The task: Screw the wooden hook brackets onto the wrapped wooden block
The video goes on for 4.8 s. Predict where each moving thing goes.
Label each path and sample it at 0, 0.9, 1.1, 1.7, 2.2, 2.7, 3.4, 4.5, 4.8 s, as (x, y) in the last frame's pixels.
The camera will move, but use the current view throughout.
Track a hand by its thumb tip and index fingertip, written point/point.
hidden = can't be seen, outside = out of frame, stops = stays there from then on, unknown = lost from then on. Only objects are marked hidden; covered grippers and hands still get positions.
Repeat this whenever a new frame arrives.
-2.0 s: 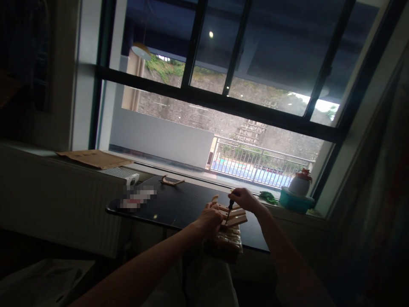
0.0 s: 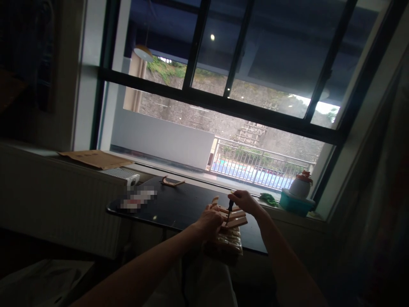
black-handled screwdriver: (231, 206) (232, 207) (231, 208) (232, 207) (231, 207) (231, 208) (232, 210) (228, 190) (228, 190)
wooden hook bracket: (232, 223) (232, 224) (231, 223) (232, 224) (231, 223) (231, 223) (230, 223) (226, 197) (226, 198)
right hand: (228, 196)/(231, 201) (229, 197)/(232, 200) (230, 199)/(231, 202) (231, 196)/(233, 200) (229, 196)/(232, 200) (228, 198)/(232, 202) (231, 200)/(233, 203) (226, 185)/(229, 187) (228, 187)/(228, 188)

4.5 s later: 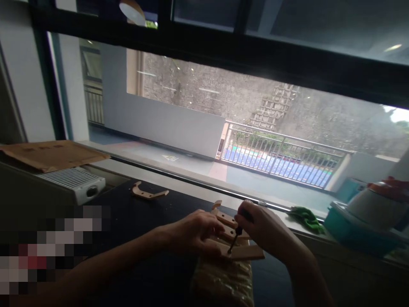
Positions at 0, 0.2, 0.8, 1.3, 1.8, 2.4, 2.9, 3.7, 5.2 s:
left hand: (217, 254)/(226, 235) (215, 257)/(223, 247) (223, 256)/(218, 256) (223, 254)/(220, 257) (225, 254)/(221, 258) (215, 247)/(211, 253) (214, 248)/(211, 252) (214, 249)/(210, 253) (229, 251)/(231, 254)
right hand: (235, 219)/(240, 224) (238, 224)/(238, 227) (239, 215)/(238, 221) (235, 215)/(231, 215) (236, 213)/(236, 218) (237, 215)/(236, 219) (238, 214)/(237, 218) (238, 213)/(237, 219) (234, 221)/(233, 228)

